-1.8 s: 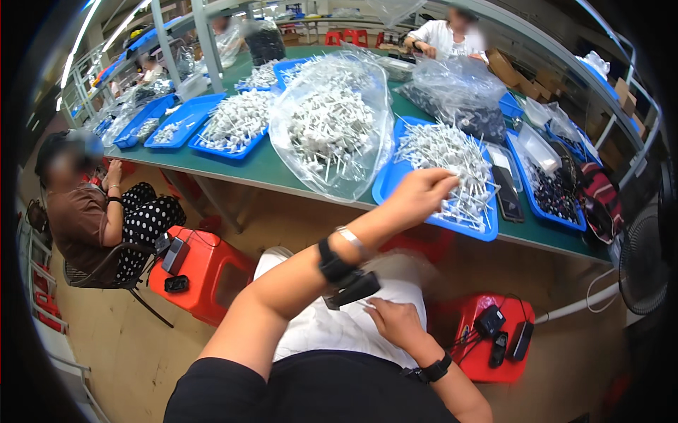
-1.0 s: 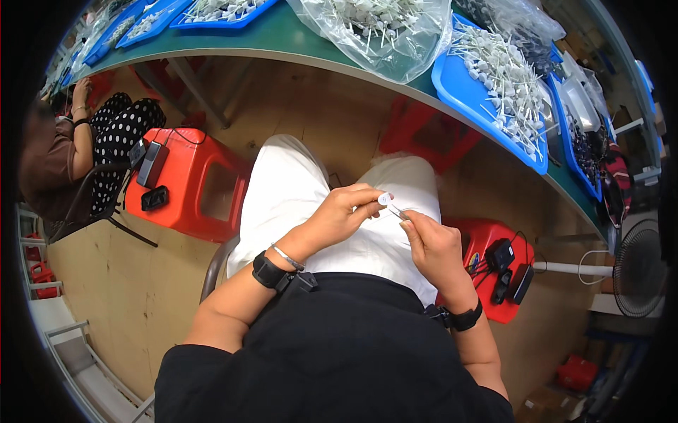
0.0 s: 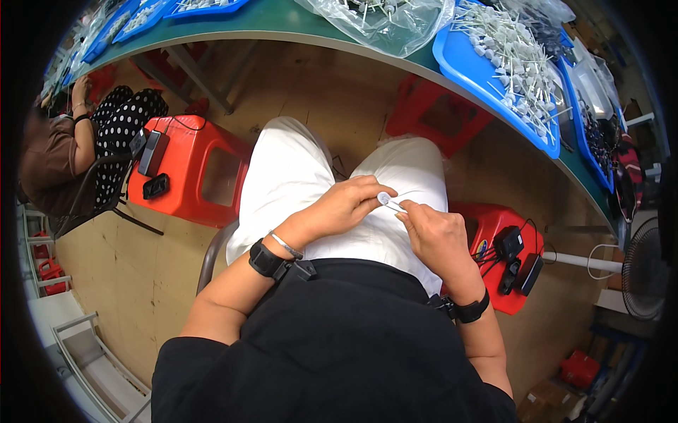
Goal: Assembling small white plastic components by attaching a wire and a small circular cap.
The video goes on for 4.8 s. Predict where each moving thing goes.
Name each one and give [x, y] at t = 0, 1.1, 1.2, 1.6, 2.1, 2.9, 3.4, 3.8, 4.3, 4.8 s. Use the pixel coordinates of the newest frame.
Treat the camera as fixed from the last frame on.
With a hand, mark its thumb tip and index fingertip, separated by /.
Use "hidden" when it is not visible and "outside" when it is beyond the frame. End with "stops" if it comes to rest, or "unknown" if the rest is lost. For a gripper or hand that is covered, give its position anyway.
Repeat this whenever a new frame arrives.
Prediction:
right hand: [402, 216]/[406, 207] [404, 216]/[395, 219] [404, 215]/[394, 219] [401, 217]/[393, 225] [398, 218]/[391, 237] [396, 218]/[389, 239] [395, 217]/[391, 232] [395, 215]/[393, 217] [397, 216]/[404, 214] [395, 217]/[399, 205]

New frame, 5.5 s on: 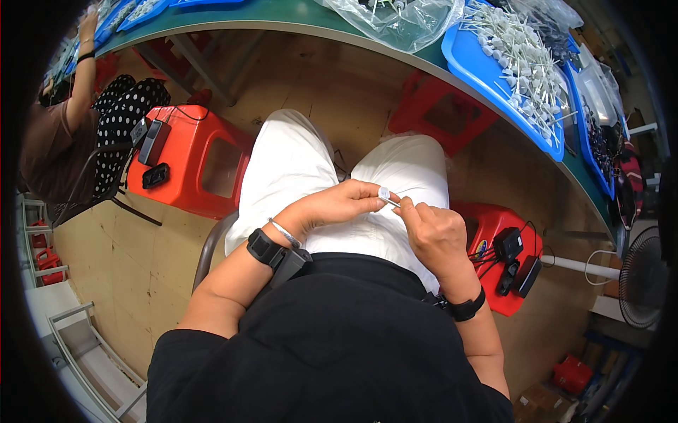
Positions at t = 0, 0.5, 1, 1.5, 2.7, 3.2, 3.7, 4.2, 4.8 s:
left hand: [384, 205]/[396, 200] [384, 192]/[394, 188] [384, 192]/[395, 186] [380, 194]/[392, 185] [385, 203]/[392, 199] stops
right hand: [400, 212]/[407, 203] [400, 210]/[408, 211] [394, 213]/[402, 220] [401, 210]/[402, 214] [397, 214]/[395, 230] [398, 214]/[395, 230] [397, 212]/[394, 218] [398, 215]/[405, 212] [399, 212]/[408, 205]

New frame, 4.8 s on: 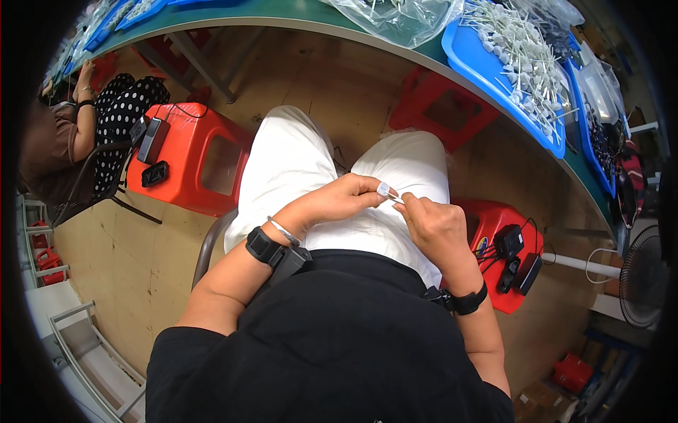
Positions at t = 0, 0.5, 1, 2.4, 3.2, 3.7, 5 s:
metal tweezers: [397, 199] [397, 199] [405, 195] [398, 196] [428, 179] [404, 192] [396, 201]
small white plastic component with wire: [383, 189] [382, 185] [388, 175] hidden hidden hidden hidden
small white plastic component with wire: hidden hidden hidden hidden [397, 173] [389, 185] [384, 186]
left hand: [382, 200]/[394, 198] [384, 196]/[396, 194] [386, 186]/[399, 181] [537, 113]/[538, 112] [390, 181]/[400, 177] [384, 193]/[389, 190] [377, 189]/[383, 183]
right hand: [399, 208]/[408, 202] [398, 207]/[407, 199] [407, 202]/[413, 191] [399, 204]/[409, 196] [427, 188]/[427, 185] [410, 202]/[414, 197] [403, 211]/[407, 213]

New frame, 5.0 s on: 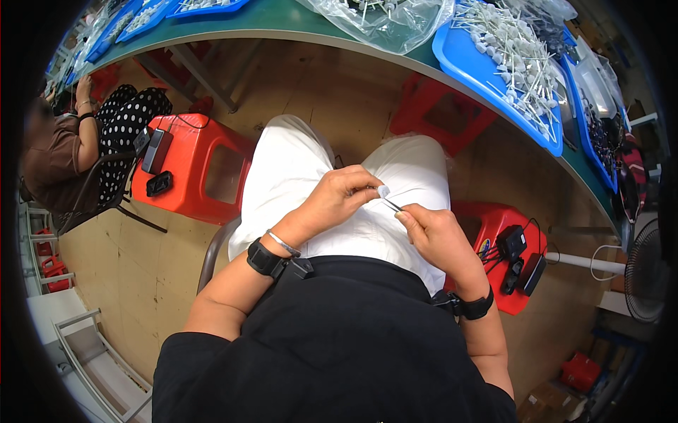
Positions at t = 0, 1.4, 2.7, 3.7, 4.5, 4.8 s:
right hand: [402, 215]/[405, 218] [405, 209]/[413, 212] [401, 213]/[395, 226] [400, 209]/[389, 232] stops

